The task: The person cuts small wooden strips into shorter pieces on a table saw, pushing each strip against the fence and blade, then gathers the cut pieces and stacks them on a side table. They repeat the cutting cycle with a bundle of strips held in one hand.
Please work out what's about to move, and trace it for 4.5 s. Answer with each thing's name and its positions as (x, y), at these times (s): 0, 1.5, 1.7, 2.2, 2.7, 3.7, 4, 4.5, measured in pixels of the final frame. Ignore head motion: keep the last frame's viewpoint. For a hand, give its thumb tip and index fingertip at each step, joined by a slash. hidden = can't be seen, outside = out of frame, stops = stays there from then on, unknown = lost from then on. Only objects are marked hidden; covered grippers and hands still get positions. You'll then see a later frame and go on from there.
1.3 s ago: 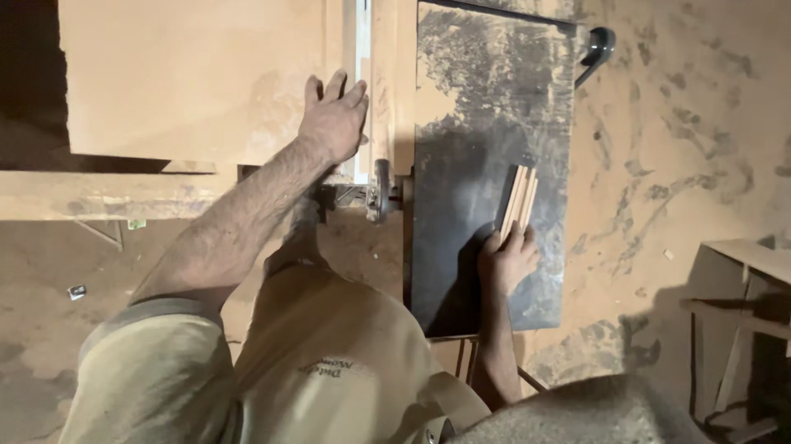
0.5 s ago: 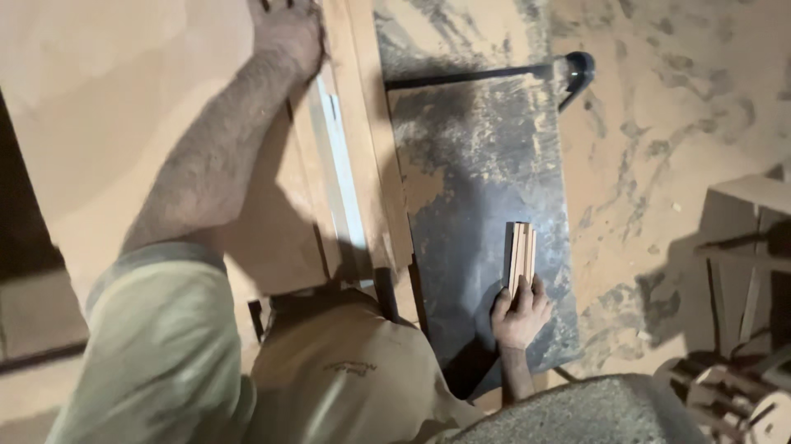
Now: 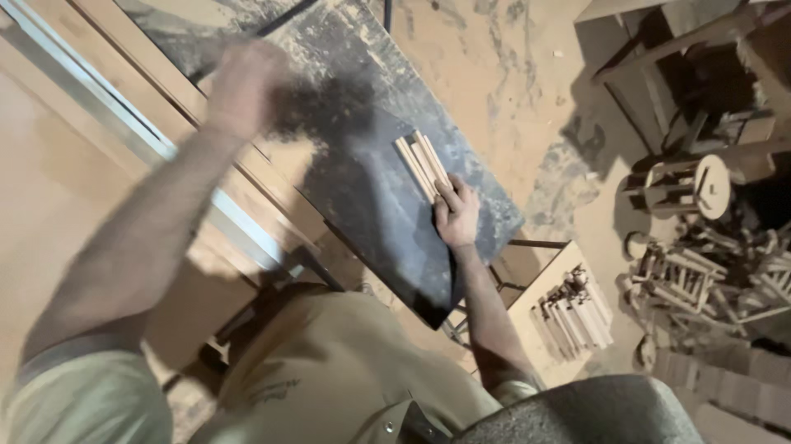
small bundle of wooden strips: (425, 170) (434, 151) (435, 150) (436, 152) (438, 159) (433, 166) (422, 176) (404, 185)
thin wooden strip: hidden (245, 180) (248, 181) (229, 160) (149, 84) hidden hidden hidden
thin wooden strip: hidden hidden hidden hidden hidden hidden (417, 168) (300, 219)
left hand: (278, 79)/(278, 78) (235, 173)/(223, 170) (260, 190)/(234, 168) (251, 185)/(215, 152) (147, 89)/(116, 52) (394, 192)/(384, 190) (423, 200)/(409, 183) (300, 221)/(284, 198)
right hand: (440, 198)/(439, 183) (434, 173)/(443, 153) (437, 173)/(446, 154) (441, 178)/(449, 161) (441, 187)/(451, 165) (429, 193)/(437, 183) (426, 203)/(420, 207) (416, 210)/(418, 193)

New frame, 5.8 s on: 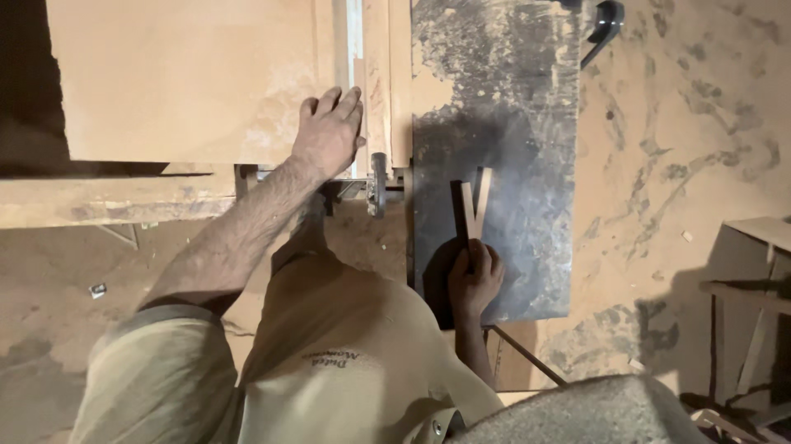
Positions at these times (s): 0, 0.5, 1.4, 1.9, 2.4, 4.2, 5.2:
small bundle of wooden strips: (475, 216) (473, 221) (465, 179) hidden hidden hidden hidden
thin wooden strip: (360, 113) (354, 57) hidden hidden hidden hidden hidden
thin wooden strip: hidden hidden (460, 161) (344, 99) (358, 103) hidden hidden
thin wooden strip: hidden hidden hidden (473, 206) (451, 207) (429, 158) (359, 110)
left hand: (361, 142)/(357, 103) (354, 78)/(352, 28) (412, 80)/(423, 72) (343, 113)/(353, 88) (355, 105)/(353, 94) (410, 130)/(421, 95) (356, 115)/(360, 91)
right hand: (466, 251)/(474, 241) (465, 257)/(474, 248) (441, 217)/(443, 205) (469, 229)/(472, 220) (457, 231)/(459, 225) (420, 201)/(430, 191) (447, 242)/(456, 233)

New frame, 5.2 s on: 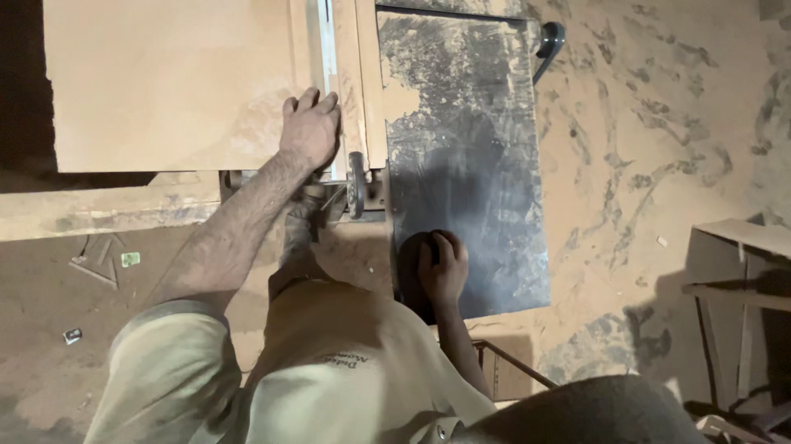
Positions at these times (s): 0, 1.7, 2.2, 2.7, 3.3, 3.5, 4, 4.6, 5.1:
right hand: (427, 243)/(435, 234) (446, 258)/(461, 248) (445, 251)/(461, 243) (412, 259)/(428, 259) outside outside outside outside outside

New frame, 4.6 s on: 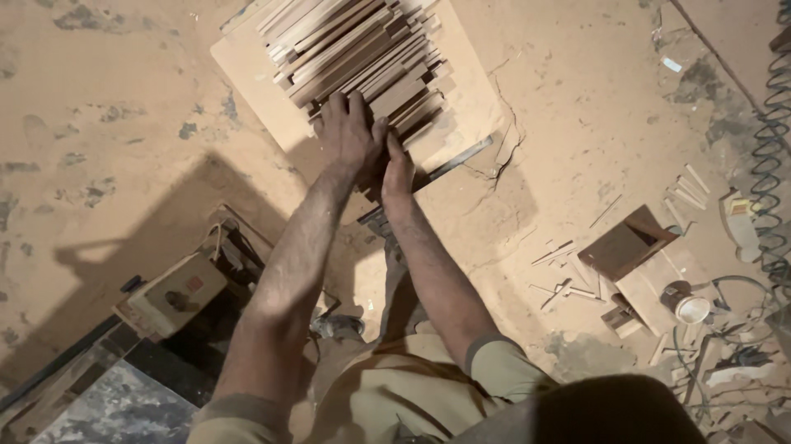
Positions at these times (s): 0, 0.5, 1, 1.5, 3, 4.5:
large bundle of wooden strips: (402, 117) (407, 129) (412, 135) (414, 146) (145, 436) (114, 394)
left hand: (393, 109)/(360, 81) (397, 119)/(372, 91) (402, 139)/(381, 110) (409, 143)/(397, 116) outside outside
right hand: (390, 113)/(377, 103) (392, 123)/(376, 115) (394, 117)/(384, 128) (403, 134)/(385, 126) (201, 427)/(138, 429) (153, 393)/(74, 402)

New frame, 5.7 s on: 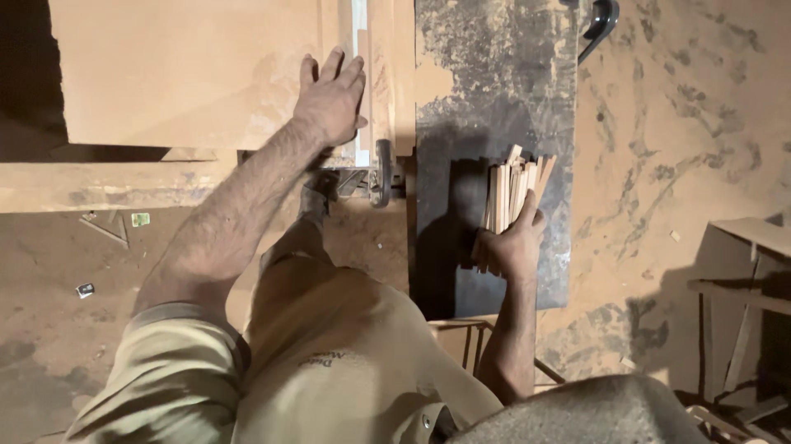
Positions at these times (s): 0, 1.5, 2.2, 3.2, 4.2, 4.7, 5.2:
large bundle of wooden strips: (510, 203) (496, 217) (509, 198) (508, 180) (505, 198) (508, 205) (502, 200)
thin wooden strip: hidden hidden (457, 186) (354, 77) outside outside hidden
left hand: (360, 124)/(358, 72) outside (462, 193)/(463, 170) (354, 100)/(350, 56) outside outside unknown
right hand: (484, 233)/(536, 191) (472, 241)/(531, 219) (470, 214)/(542, 194) (477, 201)/(536, 172) (474, 221)/(535, 192) (476, 223)/(538, 200) (469, 213)/(536, 197)

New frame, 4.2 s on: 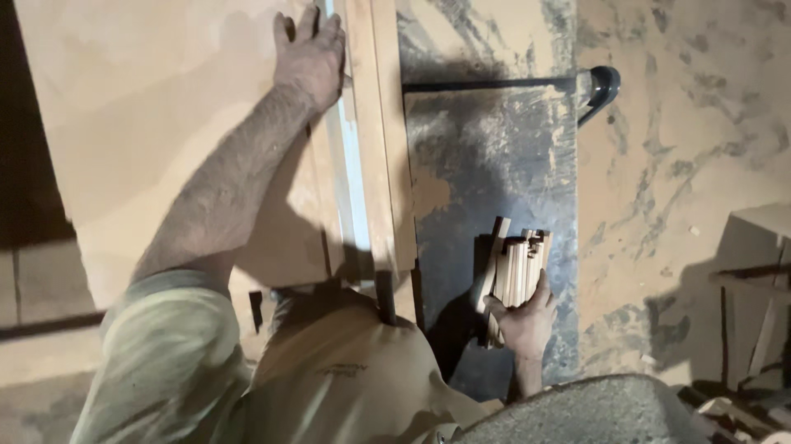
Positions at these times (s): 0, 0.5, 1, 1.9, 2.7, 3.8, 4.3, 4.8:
large bundle of wooden strips: (517, 277) (520, 282) (513, 282) (511, 262) (515, 270) (507, 282) (521, 268) (519, 264)
thin wooden strip: (345, 68) outside hidden hidden hidden hidden hidden hidden
thin wooden strip: (492, 263) (492, 263) (492, 263) (361, 213) (364, 196) hidden hidden hidden
thin wooden strip: hidden hidden hidden hidden hidden hidden (481, 304) (432, 279)
left hand: (346, 81)/(336, 31) outside unknown
right hand: (487, 301)/(546, 272) (489, 301)/(550, 278) (482, 297)/(548, 277) (488, 273)/(535, 250) (492, 289)/(541, 255) (484, 299)/(539, 274) (498, 291)/(556, 269) (494, 282)/(546, 258)

